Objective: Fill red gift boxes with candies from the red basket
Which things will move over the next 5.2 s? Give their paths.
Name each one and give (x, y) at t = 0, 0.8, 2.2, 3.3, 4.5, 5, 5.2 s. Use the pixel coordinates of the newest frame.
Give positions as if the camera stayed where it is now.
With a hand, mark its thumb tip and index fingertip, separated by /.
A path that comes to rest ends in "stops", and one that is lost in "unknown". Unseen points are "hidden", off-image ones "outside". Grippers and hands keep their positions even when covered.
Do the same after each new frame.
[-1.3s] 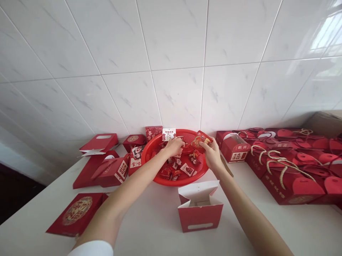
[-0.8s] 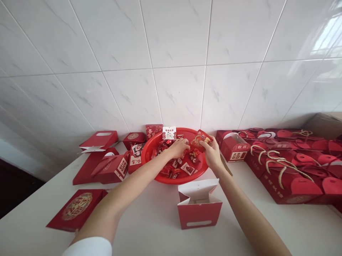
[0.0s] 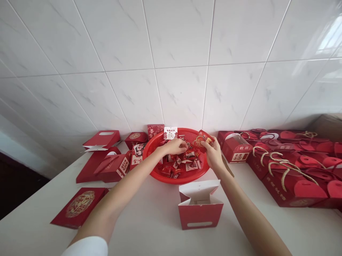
left hand: (185, 150)/(187, 152) (177, 166)/(177, 161) (174, 178)/(179, 173) (178, 177)/(180, 177) (173, 175)/(175, 170) (184, 162)/(180, 163) (185, 154)/(180, 159)
right hand: (202, 140)/(206, 138) (200, 141)/(203, 138) (199, 140)/(199, 139) stops

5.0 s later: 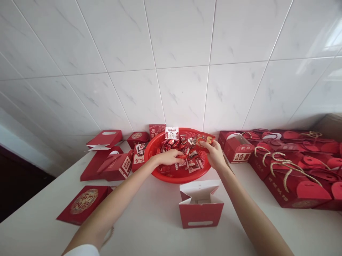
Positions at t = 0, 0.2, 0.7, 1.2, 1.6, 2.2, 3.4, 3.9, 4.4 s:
red gift box with oval window: (201, 208) (201, 208) (201, 208) (200, 207) (199, 206) (199, 205) (199, 204) (196, 194) (188, 184)
bunch of red wrapped candies: (201, 141) (201, 141) (204, 154) (213, 177) (210, 181) (207, 172) hidden hidden (191, 207)
left hand: (185, 161)/(181, 163) (186, 154)/(181, 159) (194, 169)/(192, 170) (194, 198)/(195, 179) (192, 199)/(195, 176) (193, 200)/(195, 180) (193, 204)/(199, 175) (189, 180)/(192, 170) (172, 163)/(168, 143)
right hand: (200, 140)/(200, 139) (200, 140)/(200, 139) (207, 155)/(202, 149) (212, 187)/(202, 175) (209, 193)/(201, 180) (199, 180)/(198, 169) (198, 196)/(197, 208) (204, 171)/(196, 165) (198, 164)/(190, 156)

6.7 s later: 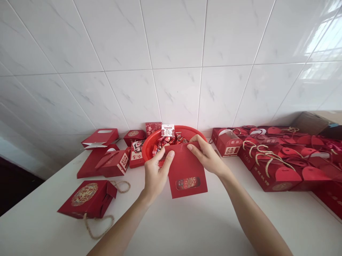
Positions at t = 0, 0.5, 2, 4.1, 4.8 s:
red gift box with oval window: (186, 171) (185, 171) outside hidden hidden
red gift box with flaps and white interior: (114, 163) (114, 163) (114, 163) (121, 149) (196, 189)
left hand: (173, 153)/(173, 158) (172, 153)/(173, 160) (190, 166)/(190, 162) (129, 155)/(125, 127) (190, 215)/(199, 169)
right hand: (189, 144)/(191, 149) (187, 144)/(191, 149) outside (206, 203)/(207, 205) (209, 182)/(215, 181)

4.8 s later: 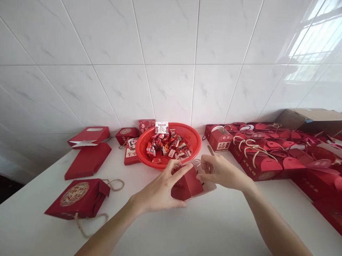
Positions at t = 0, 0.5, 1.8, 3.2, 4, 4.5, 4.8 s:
red gift box with flaps and white interior: (190, 181) (191, 185) (187, 205) (182, 186) stops
left hand: (184, 207)/(193, 163) (188, 211)/(194, 172) (171, 219)/(176, 184) (165, 142)/(162, 139) (165, 143)/(166, 142) (169, 149)/(172, 142) (168, 150)/(171, 145)
right hand: (202, 175)/(208, 173) (207, 171)/(209, 171) (203, 205)/(190, 173) (179, 137)/(180, 141) stops

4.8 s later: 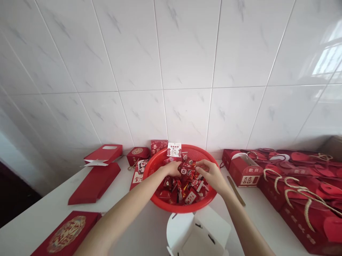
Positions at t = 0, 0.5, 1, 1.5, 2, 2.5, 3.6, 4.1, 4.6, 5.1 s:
bunch of red and yellow wrapped candies: hidden hidden hidden (193, 164) (194, 170) (195, 167) (201, 161) (201, 163) (204, 161) (204, 161)
left hand: (181, 176)/(184, 170) (180, 174)/(183, 172) (182, 164)/(188, 163) (190, 170)/(197, 164) (191, 173)/(197, 167) (193, 205)/(197, 196) (201, 193)/(201, 190) (181, 179)/(185, 176) (195, 168)/(192, 166) (197, 176)/(193, 168)
right hand: (195, 166)/(195, 166) (196, 167)/(195, 167) (196, 166)/(195, 164) (194, 167)/(194, 165) (200, 173)/(197, 170) (199, 172)/(194, 168) (201, 160)/(206, 159) (205, 162)/(205, 158) (205, 156)/(206, 156) (207, 157)/(207, 156)

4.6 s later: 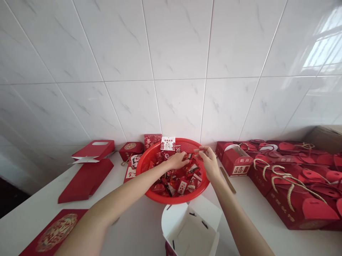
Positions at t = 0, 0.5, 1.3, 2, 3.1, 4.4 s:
bunch of red and yellow wrapped candies: (197, 154) (198, 154) (195, 147) (194, 154) (199, 151) (200, 150)
left hand: (189, 161)/(186, 160) (192, 168)/(187, 161) (188, 148)/(190, 141) (191, 146)/(194, 147) (188, 156)/(178, 155) (184, 166)/(180, 164)

